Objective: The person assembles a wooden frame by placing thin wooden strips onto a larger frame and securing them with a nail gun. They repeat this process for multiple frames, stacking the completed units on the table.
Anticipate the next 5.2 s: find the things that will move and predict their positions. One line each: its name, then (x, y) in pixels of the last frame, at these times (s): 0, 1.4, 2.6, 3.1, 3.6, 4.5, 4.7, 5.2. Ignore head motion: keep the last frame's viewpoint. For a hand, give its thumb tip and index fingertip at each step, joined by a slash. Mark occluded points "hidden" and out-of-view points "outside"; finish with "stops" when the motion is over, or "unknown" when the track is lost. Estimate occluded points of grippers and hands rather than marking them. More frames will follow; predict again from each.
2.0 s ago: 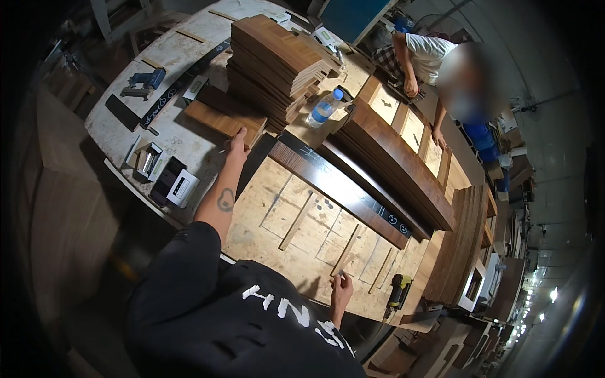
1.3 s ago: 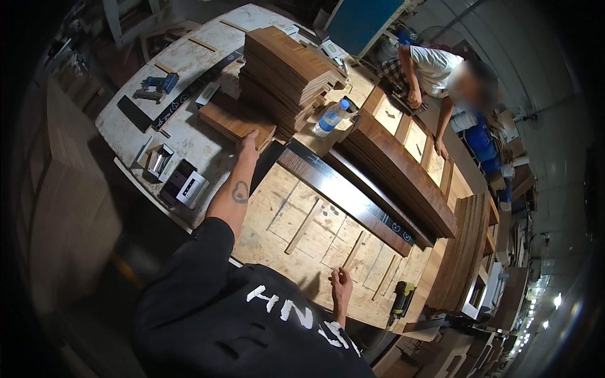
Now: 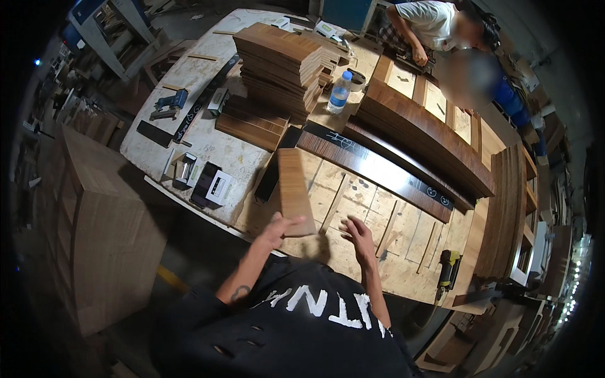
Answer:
short wooden strip: (294, 189) (294, 179) stops
short wooden strip: hidden (342, 227) (345, 210) (350, 201) (347, 206) stops
short wooden strip: hidden (347, 230) (348, 211) (354, 200) (403, 236) (396, 230) stops
short wooden strip: hidden (352, 233) (353, 210) (358, 200) (407, 237) (424, 244) (432, 258) (428, 249)
left hand: (303, 217)/(301, 213) (296, 198)/(284, 177) (289, 211)/(289, 191) (288, 211)/(290, 190) (287, 211)/(289, 190) (284, 209)/(286, 189) (285, 208)/(286, 187) (316, 252)/(307, 235)
right hand: (349, 223)/(350, 217) (350, 223)/(351, 221) (338, 213)/(361, 207) (348, 196)/(368, 192) (396, 234)/(412, 234) (419, 235)/(433, 238) (429, 251)/(441, 253) (421, 260)/(431, 254)

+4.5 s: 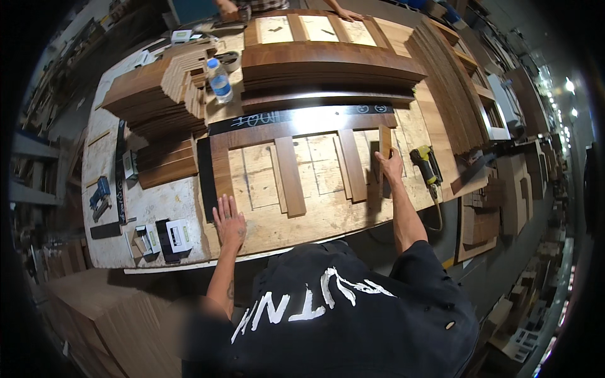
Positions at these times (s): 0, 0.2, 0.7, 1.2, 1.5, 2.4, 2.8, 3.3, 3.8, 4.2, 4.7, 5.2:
short wooden strip: (353, 165) (353, 165) (353, 165) (353, 165) (353, 165) (353, 165) (353, 165) (353, 165) (353, 165) (353, 165) (353, 165) (343, 154)
short wooden strip: (385, 159) (403, 166) (400, 159) (402, 154) (408, 156) (401, 150) (397, 147) (396, 148) (397, 148) (397, 147) (397, 147) (395, 156)
yellow nail gun: (425, 164) (425, 164) (425, 164) (425, 164) (425, 164) (433, 151) (416, 125) (410, 128) (408, 128) (406, 124) (401, 123) (420, 152)
left hand: (239, 215)/(228, 197) (239, 213)/(227, 196) (291, 231)/(273, 223) (323, 226)/(307, 216) (376, 197)/(364, 183) (394, 152)/(381, 140) (399, 152)/(382, 142) (402, 150)/(385, 142) (400, 150)/(385, 141) (400, 149)/(384, 141) (399, 148)/(382, 140) (351, 156)/(332, 145)
right hand: (374, 154)/(389, 148) (394, 162)/(407, 155) (392, 174)/(398, 163) (387, 164)/(391, 156) (398, 166)/(400, 158) (431, 158)/(429, 153) (420, 134)/(417, 131) (417, 138)/(412, 132) (415, 136)/(413, 132) (412, 134)/(409, 130) (408, 133)/(405, 130) (422, 160)/(422, 158)

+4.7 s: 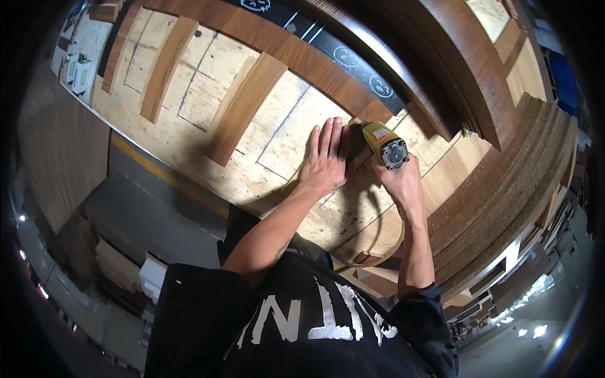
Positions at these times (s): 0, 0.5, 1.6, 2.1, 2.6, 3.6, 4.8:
short wooden strip: (166, 69) (166, 69) (166, 69) (166, 69) (166, 69) (166, 69) (179, 53)
short wooden strip: (245, 108) (253, 94) (258, 104) (253, 97) (252, 97) (249, 94) (213, 112)
short wooden strip: (341, 159) (305, 161) stops
yellow nail gun: (384, 144) (355, 201) (311, 98) (307, 101) (314, 103) (314, 99) (290, 85)
left hand: (353, 159)/(344, 127) (272, 104)/(254, 70) (272, 113)/(272, 79) (281, 100)/(282, 64) (279, 95)/(266, 64) (273, 93)/(263, 61) (197, 59)/(181, 33)
right hand: (376, 163)/(381, 154) (343, 212)/(351, 208) (297, 120)/(314, 103) (294, 125)/(310, 107) (304, 129)/(321, 104) (302, 127)/(322, 101) (283, 100)/(297, 96)

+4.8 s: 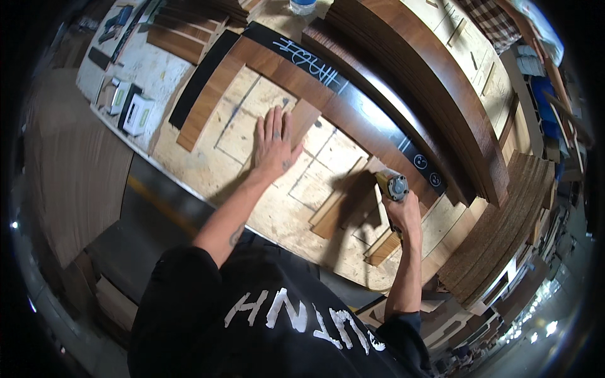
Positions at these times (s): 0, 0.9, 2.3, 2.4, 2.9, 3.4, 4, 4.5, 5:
short wooden strip: (207, 102) (207, 102) (207, 102) (207, 102) (207, 102) (207, 102) (220, 92) stops
short wooden strip: (291, 135) (295, 147) (293, 145) (294, 144) (292, 143) (287, 140) (279, 153) stops
yellow nail gun: (390, 184) (360, 171) (359, 169) (361, 167) (351, 151) (332, 136) (347, 159) (304, 119) (306, 115)
left hand: (301, 142)/(287, 112) (300, 154)/(293, 126) (296, 151)/(295, 125) (297, 151)/(295, 125) (302, 149)/(296, 122) (293, 141)/(287, 113) (235, 119)/(224, 88) (233, 123)/(226, 94) (231, 121)/(225, 96)
right hand: (386, 195)/(390, 190) (333, 175)/(351, 151) (333, 162)/(349, 141) (333, 161)/(349, 139) (326, 150)/(344, 133) (313, 151)/(322, 152) (310, 152)/(320, 152) (253, 98)/(270, 96) (249, 90)/(268, 91)

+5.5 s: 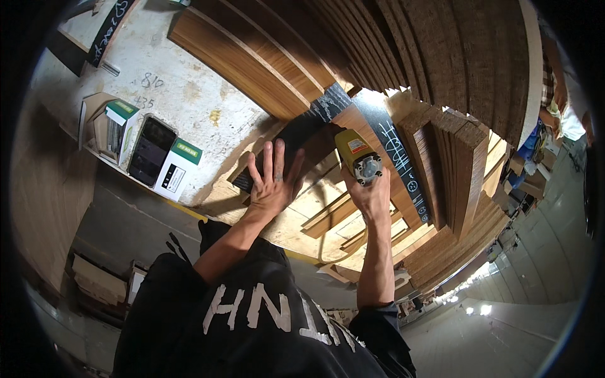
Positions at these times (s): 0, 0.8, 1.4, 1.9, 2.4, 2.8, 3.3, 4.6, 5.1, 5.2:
yellow nail gun: (357, 154) (345, 248) (395, 254) stops
long wooden rail: hidden hidden (427, 167) (427, 167) (420, 162) (419, 161) (326, 219) (316, 222) (321, 226) (320, 225)
left hand: (300, 176)/(300, 151) (293, 160)/(294, 134) (293, 178)/(288, 157) (264, 193)/(258, 178) (185, 200)/(186, 198) (245, 203)/(243, 196) (272, 222)/(276, 197) (316, 243)/(302, 244) (341, 256)/(353, 251) (342, 256)/(358, 252)
right hand: (342, 170)/(352, 160) (335, 253)/(338, 250) (387, 255)/(392, 254) (421, 215)/(425, 211) (423, 210)/(437, 208) (424, 208)/(433, 203) (350, 259)/(363, 250) (358, 249)/(370, 246) (356, 248)/(366, 242) (354, 247)/(363, 239)

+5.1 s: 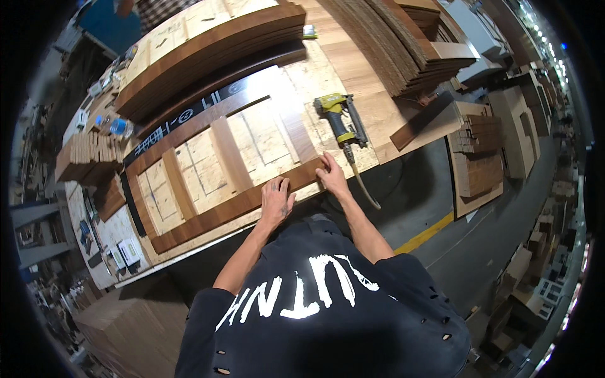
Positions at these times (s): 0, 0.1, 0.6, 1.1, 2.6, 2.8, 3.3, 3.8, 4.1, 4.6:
yellow nail gun: (339, 118) (339, 118) (339, 118) (339, 118) (355, 137) (345, 159) (335, 149) (340, 159) (337, 164) (334, 162)
left hand: (291, 196)/(285, 179) (297, 194)/(290, 173) (301, 188)/(294, 164) (306, 187)/(299, 165) (319, 190)/(313, 165) (319, 191)/(313, 166) unknown
right hand: (314, 170)/(322, 152) (311, 173)/(316, 155) (309, 178)/(309, 156) (313, 178)/(309, 162) (350, 142)/(355, 145) (347, 171)/(350, 163) (342, 158)/(340, 149) (350, 166)/(344, 155) (347, 169)/(341, 159) (343, 169)/(343, 160)

